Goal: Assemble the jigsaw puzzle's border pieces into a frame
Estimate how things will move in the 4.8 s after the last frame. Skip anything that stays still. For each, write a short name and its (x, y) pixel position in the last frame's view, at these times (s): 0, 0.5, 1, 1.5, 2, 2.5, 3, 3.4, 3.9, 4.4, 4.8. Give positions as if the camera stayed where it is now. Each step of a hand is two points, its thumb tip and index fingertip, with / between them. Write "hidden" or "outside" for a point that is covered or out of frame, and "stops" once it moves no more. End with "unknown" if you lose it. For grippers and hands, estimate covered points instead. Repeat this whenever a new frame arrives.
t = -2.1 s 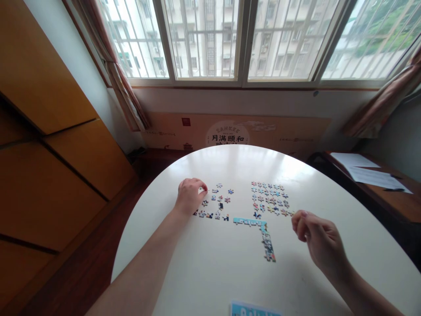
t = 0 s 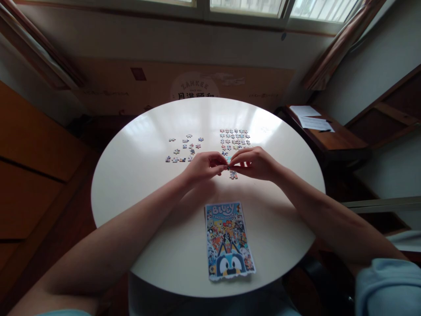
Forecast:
small multicolored jigsaw edge piece: (228, 167) (234, 178) stops
left hand: (227, 168)/(228, 167) (224, 170)/(236, 173) (225, 174)/(235, 180) (225, 173)/(232, 178) (221, 172)/(231, 176) (217, 171)/(232, 178) (207, 166)/(221, 173) (204, 168)/(215, 175) (205, 169)/(215, 176) (207, 171)/(212, 177) (210, 170)/(213, 176)
right hand: (232, 170)/(229, 171) (241, 180)/(238, 180) (238, 183)/(234, 185) (238, 180)/(234, 182) (240, 181)/(236, 182) (239, 181)/(235, 182) (242, 166)/(239, 168) (240, 160)/(237, 162) (238, 161)/(235, 162) (238, 152)/(236, 156) (237, 145)/(239, 156)

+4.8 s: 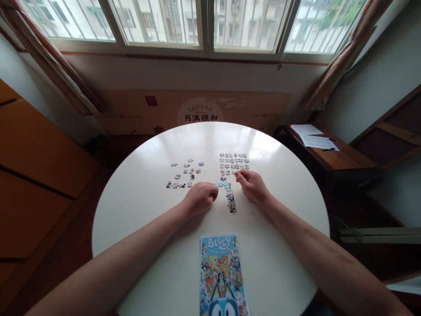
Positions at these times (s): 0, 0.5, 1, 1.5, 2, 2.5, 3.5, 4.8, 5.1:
right hand: (236, 173)/(238, 183) (236, 178)/(241, 188) (236, 180)/(241, 190) (238, 179)/(241, 187) (239, 178)/(247, 188) (240, 176)/(248, 186) (245, 170)/(250, 183) stops

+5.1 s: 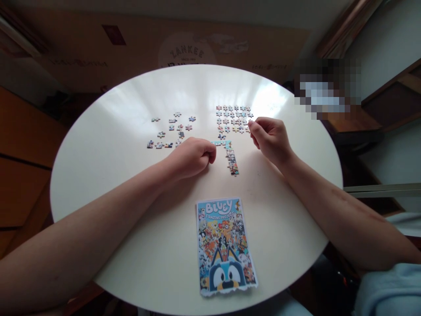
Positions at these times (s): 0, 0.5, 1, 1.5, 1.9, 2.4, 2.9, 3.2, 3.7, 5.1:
right hand: (247, 122)/(254, 139) (246, 123)/(253, 140) (256, 117)/(261, 138) (269, 112)/(268, 133) (271, 109)/(270, 133) (270, 109)/(270, 132) (272, 108)/(270, 131) (270, 109)/(269, 130) (267, 108)/(268, 133) (250, 122)/(252, 138)

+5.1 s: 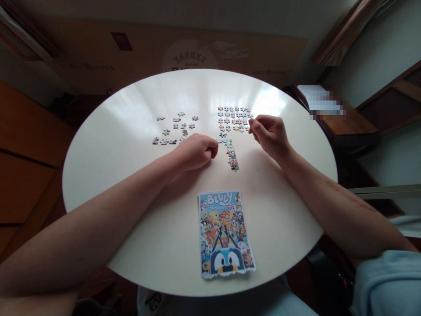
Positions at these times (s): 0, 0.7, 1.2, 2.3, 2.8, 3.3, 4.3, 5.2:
small pale blue jigsaw border piece: hidden (175, 141) (175, 141) (177, 140) (219, 148) (229, 152) (231, 170) (232, 171)
left hand: (205, 153)/(212, 160) (121, 95)/(137, 103) (155, 128)/(164, 133) (175, 146)/(176, 143) (220, 150)/(210, 148) (232, 158)/(218, 155) (224, 165)/(236, 173) (222, 166)/(236, 171)
right hand: (249, 119)/(251, 135) (248, 123)/(248, 139) (248, 126)/(249, 140) (247, 124)/(247, 138) (235, 141)/(232, 142) (235, 160)/(234, 161) (238, 176)/(235, 176) (243, 168)/(237, 169)

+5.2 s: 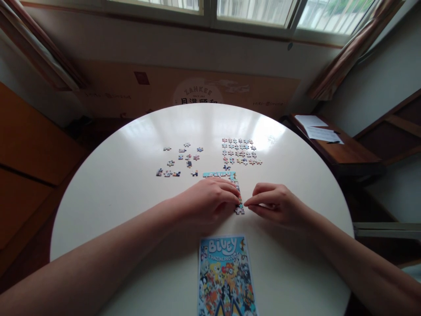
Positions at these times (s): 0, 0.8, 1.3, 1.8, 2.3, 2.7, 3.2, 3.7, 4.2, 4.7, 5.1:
left hand: (228, 205)/(243, 211) (228, 204)/(245, 214) (229, 200)/(243, 212) (219, 195)/(239, 207) (217, 196)/(225, 207) (207, 202)/(205, 211) (175, 156)/(183, 159) (190, 168)/(198, 174) (194, 170)/(202, 176) (193, 172)/(203, 177) (197, 175)/(205, 180)
right hand: (251, 208)/(245, 209) (250, 212)/(245, 211) (250, 210)/(246, 210) (251, 208)/(247, 210) (248, 195)/(242, 197) (246, 193)/(241, 196) (248, 181)/(244, 184) (247, 155)/(241, 158) (243, 168)/(239, 171) stops

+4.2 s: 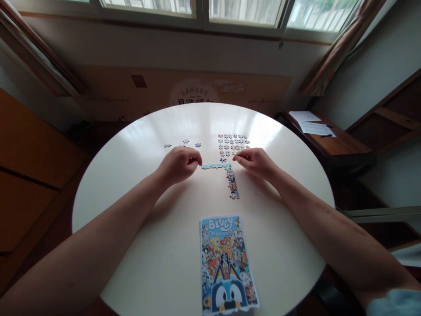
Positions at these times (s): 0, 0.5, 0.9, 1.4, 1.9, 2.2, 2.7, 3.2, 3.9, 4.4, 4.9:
left hand: (192, 162)/(200, 167) (192, 164)/(201, 169) (196, 167)/(203, 172) (196, 167)/(203, 172) (192, 165)/(201, 171) (153, 136)/(165, 137) (162, 145)/(169, 144) (173, 137)/(175, 139) (163, 128)/(174, 140) (154, 138)/(166, 133) (153, 144)/(159, 146)
right hand: (237, 158)/(233, 162) (235, 162)/(231, 165) (236, 161)/(233, 165) (235, 161)/(232, 164) (235, 160)/(231, 164) (236, 156)/(232, 159) (240, 150)/(236, 151) (243, 148)/(238, 150) (242, 149)/(236, 151) (240, 149)/(235, 151) (238, 152)/(234, 154)

